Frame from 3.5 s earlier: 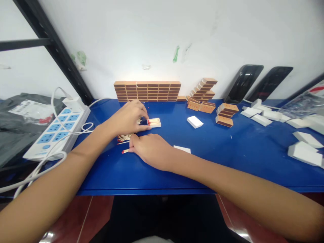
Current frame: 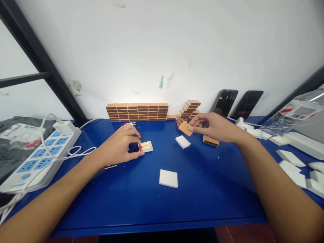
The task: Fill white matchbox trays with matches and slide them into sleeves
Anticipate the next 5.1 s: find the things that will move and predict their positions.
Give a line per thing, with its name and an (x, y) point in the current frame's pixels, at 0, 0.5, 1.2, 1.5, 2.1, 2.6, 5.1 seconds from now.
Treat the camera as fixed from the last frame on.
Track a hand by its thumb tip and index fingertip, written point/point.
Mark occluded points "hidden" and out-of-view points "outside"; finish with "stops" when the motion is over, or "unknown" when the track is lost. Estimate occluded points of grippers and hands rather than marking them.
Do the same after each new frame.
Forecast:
white matchbox tray: (146, 146) (147, 146) (149, 146) (149, 145) (152, 148) (151, 159) hidden
orange matchbox sleeve: (186, 128) (166, 148) (163, 145) (162, 143) (157, 148) (152, 159) hidden
white matchbox tray: (183, 142) (183, 142) (183, 142) (183, 142) (183, 142) (183, 142) (170, 139)
left hand: (144, 153)/(141, 148) (145, 152)/(142, 147) (146, 151)/(147, 145) (146, 152)/(147, 145) (150, 160)/(151, 145) (150, 178)/(154, 142) unknown
right hand: (187, 129)/(191, 129) (166, 156)/(167, 146) (165, 152)/(162, 142) (164, 151)/(162, 141) (159, 159)/(155, 144) (155, 167)/(146, 152) (170, 139)/(173, 138)

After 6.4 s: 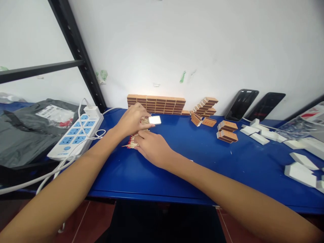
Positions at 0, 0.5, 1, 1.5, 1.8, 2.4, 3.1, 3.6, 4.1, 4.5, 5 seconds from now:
white matchbox tray: (155, 120) (157, 124) (166, 133) (166, 135) (166, 134) (156, 123) (157, 123) stops
small bunch of red-tipped matches: (132, 145) (156, 140) (167, 132) (167, 137) (167, 137) hidden hidden hidden hidden hidden hidden
small bunch of red-tipped matches: hidden hidden hidden hidden hidden (145, 152) (139, 161) (136, 160) (138, 161) stops
left hand: (154, 125)/(152, 118) (157, 129)/(154, 123) (164, 139)/(163, 131) (167, 142)/(165, 133) (164, 142)/(164, 131) (155, 129)/(153, 122) (157, 129)/(154, 122) (158, 129)/(155, 123) stops
right hand: (139, 144)/(138, 144) (160, 140)/(161, 141) (169, 133)/(169, 135) (169, 137)/(169, 138) (170, 136)/(170, 138) (151, 150)/(153, 152) (138, 151)/(143, 154) (141, 160)/(145, 160) (137, 163)/(143, 163) (136, 162)/(143, 162) (142, 162)/(146, 162)

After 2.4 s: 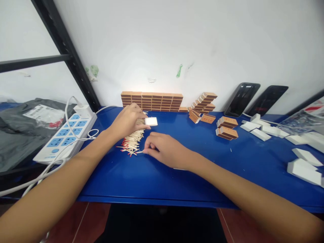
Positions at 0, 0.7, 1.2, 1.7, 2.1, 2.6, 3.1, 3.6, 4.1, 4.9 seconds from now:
small bunch of red-tipped matches: (139, 153) (133, 162) (130, 161) (132, 162) (132, 163) (134, 164) (134, 162) stops
right hand: (146, 150)/(148, 152) (132, 151)/(137, 154) (135, 161)/(140, 161) (131, 165)/(137, 164) (130, 163)/(138, 163) (136, 163)/(140, 163) (136, 161)/(140, 161) (136, 159)/(140, 156) (138, 160)/(142, 160) (137, 161)/(140, 157)

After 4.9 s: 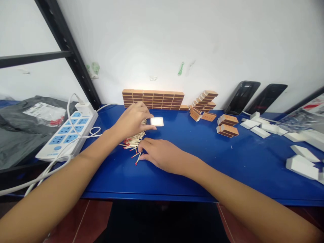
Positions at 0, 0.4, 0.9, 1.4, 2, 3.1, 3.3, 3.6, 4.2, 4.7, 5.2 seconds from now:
small bunch of red-tipped matches: (138, 158) (136, 159) (160, 124) (159, 126) (158, 126) hidden hidden hidden hidden hidden hidden
small bunch of red-tipped matches: hidden hidden hidden hidden hidden (139, 150) (142, 148) (148, 143) (153, 142) stops
right hand: (139, 158)/(142, 154) (140, 155)/(145, 155) (167, 122)/(167, 123) (163, 126)/(164, 125) (162, 126)/(162, 127) (142, 148)/(143, 149) (146, 146)/(147, 148) (152, 141)/(153, 144) (162, 140)/(162, 143) (158, 141)/(159, 144) (156, 141)/(157, 144)

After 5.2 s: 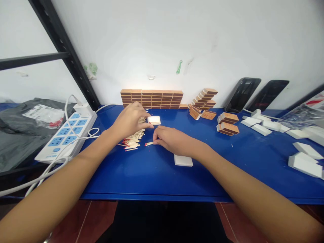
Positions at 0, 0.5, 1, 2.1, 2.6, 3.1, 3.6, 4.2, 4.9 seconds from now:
small bunch of red-tipped matches: (150, 143) (158, 124) (158, 125) hidden hidden hidden hidden hidden hidden
small bunch of red-tipped matches: hidden hidden hidden (130, 152) (141, 140) (157, 121) (157, 124) hidden hidden
left hand: (154, 126)/(151, 119) (156, 132)/(155, 121) (158, 132)/(156, 122) (155, 128)/(152, 119) (152, 125)/(152, 119) (156, 131)/(155, 122) (157, 132)/(155, 122) (155, 124)/(152, 118) (155, 124)/(151, 118)
right hand: (155, 141)/(156, 144) (164, 122)/(164, 122) (163, 123)/(163, 123) (134, 150)/(135, 153) (146, 137)/(147, 139) (162, 121)/(161, 122) (162, 123)/(160, 123) (152, 129)/(151, 131) (139, 147)/(138, 150)

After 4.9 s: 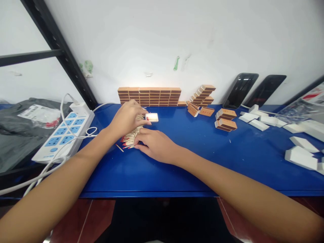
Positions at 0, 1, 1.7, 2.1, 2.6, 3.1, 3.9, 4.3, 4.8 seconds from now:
small bunch of red-tipped matches: hidden (133, 148) (129, 150) (139, 137) (155, 121) hidden hidden hidden hidden
small bunch of red-tipped matches: hidden hidden hidden hidden hidden hidden (130, 148) (131, 149) (154, 118)
right hand: (137, 145)/(136, 148) (136, 146)/(138, 146) (132, 148)/(136, 150) (141, 136)/(144, 137) (158, 119)/(158, 119) (152, 122)/(152, 124) (135, 146)/(134, 147) (137, 145)/(136, 148) (158, 117)/(158, 118)

